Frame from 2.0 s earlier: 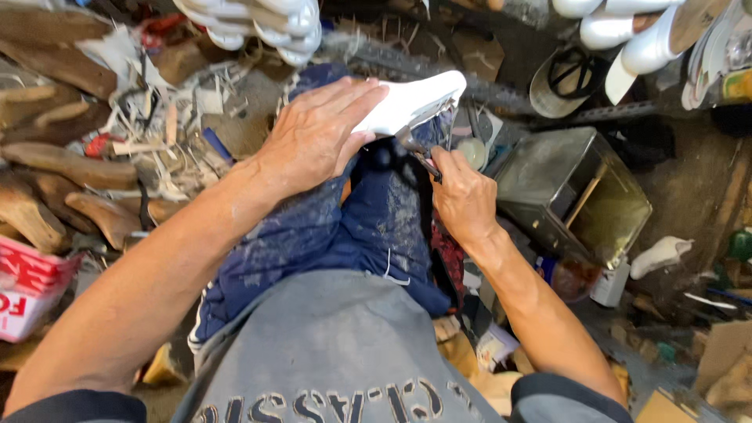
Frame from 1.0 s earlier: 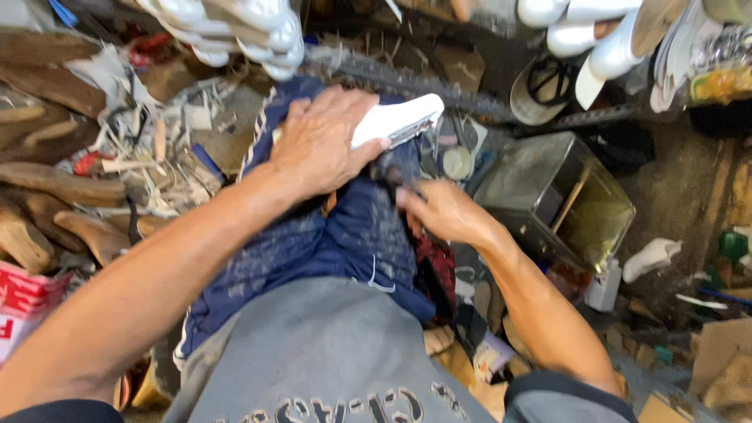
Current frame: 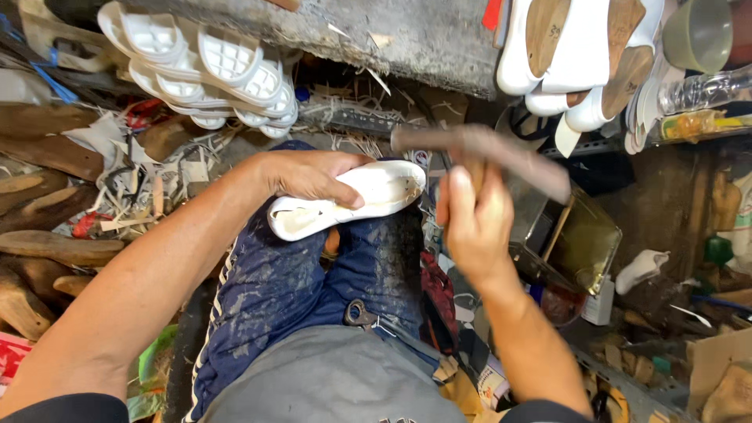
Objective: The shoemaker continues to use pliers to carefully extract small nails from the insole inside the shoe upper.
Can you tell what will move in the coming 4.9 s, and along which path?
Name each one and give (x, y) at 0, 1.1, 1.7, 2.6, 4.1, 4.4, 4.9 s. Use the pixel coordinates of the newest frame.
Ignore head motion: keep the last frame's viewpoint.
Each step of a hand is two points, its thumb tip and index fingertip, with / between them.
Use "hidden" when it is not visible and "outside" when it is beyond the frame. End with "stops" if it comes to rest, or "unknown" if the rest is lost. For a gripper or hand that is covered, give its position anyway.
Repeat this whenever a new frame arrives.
white shoe on wooden last: (350, 197) (348, 204) (347, 214) (370, 218) (368, 228) (369, 237) (311, 213)
hammer with wooden handle: (476, 159) (389, 244) (387, 246) (438, 253) (440, 205) (456, 168) (447, 34)
left hand: (362, 210)/(380, 195) (359, 173)/(361, 177) (362, 190)/(369, 198) (347, 260)/(334, 207) (358, 258)/(339, 215) (367, 288)/(360, 243) (299, 235)/(299, 202)
right hand: (461, 172)/(440, 190) (368, 238)/(373, 232) (355, 246)/(365, 265) (433, 247)/(427, 234) (403, 214)/(411, 217) (438, 174)/(444, 180) (432, 55)/(445, 21)

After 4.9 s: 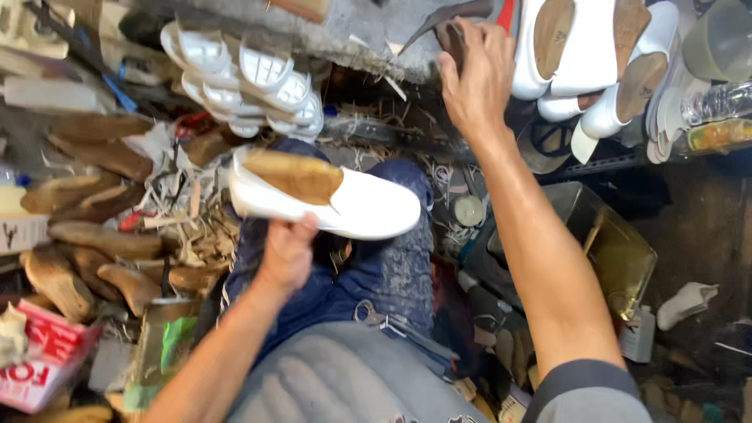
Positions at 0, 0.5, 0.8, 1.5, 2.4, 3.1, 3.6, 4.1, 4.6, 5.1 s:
white shoe on wooden last: (327, 196) (327, 210) (334, 208) (335, 208) (350, 210) (348, 207) (343, 211) (336, 217) (358, 195) (362, 206)
hammer with wooden handle: (456, 35) (456, 70) stops
left hand: (315, 214)/(317, 187) (273, 186)/(335, 179) (280, 181)/(344, 177) (286, 180)/(350, 181) (334, 213)/(356, 200) (308, 197)/(357, 191) (324, 196)/(356, 199) (316, 193)/(349, 201) (352, 229)/(310, 181) (360, 238)/(340, 179)
right hand: (443, 55)/(454, 25) (408, 170)/(409, 166) (405, 165)/(407, 162) (409, 165)/(409, 162) (408, 165)/(408, 163) (409, 163)/(408, 161) (411, 165)/(410, 162) (411, 168)/(410, 164) (414, 199)/(404, 182) (446, 181)/(429, 168)

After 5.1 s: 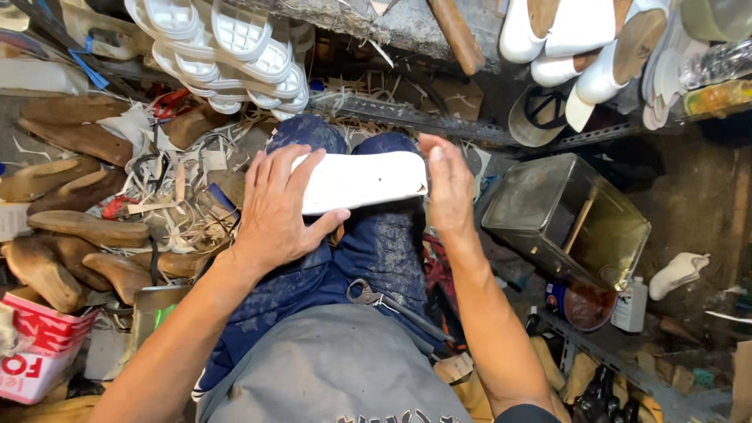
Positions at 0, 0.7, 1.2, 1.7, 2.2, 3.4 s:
white shoe on wooden last: (347, 182) (357, 182) (363, 186) (361, 188) (345, 195) (347, 176)
left hand: (346, 216)/(322, 153) (367, 177)/(360, 173) (359, 179)/(356, 179) (352, 192)/(363, 164) (355, 229)/(368, 221) (361, 184)/(360, 178)
right hand: (434, 151)/(416, 140) (424, 160)/(396, 151) (420, 157)/(394, 149) (420, 166)/(393, 153) (436, 200)/(432, 159) (410, 153)/(413, 119)

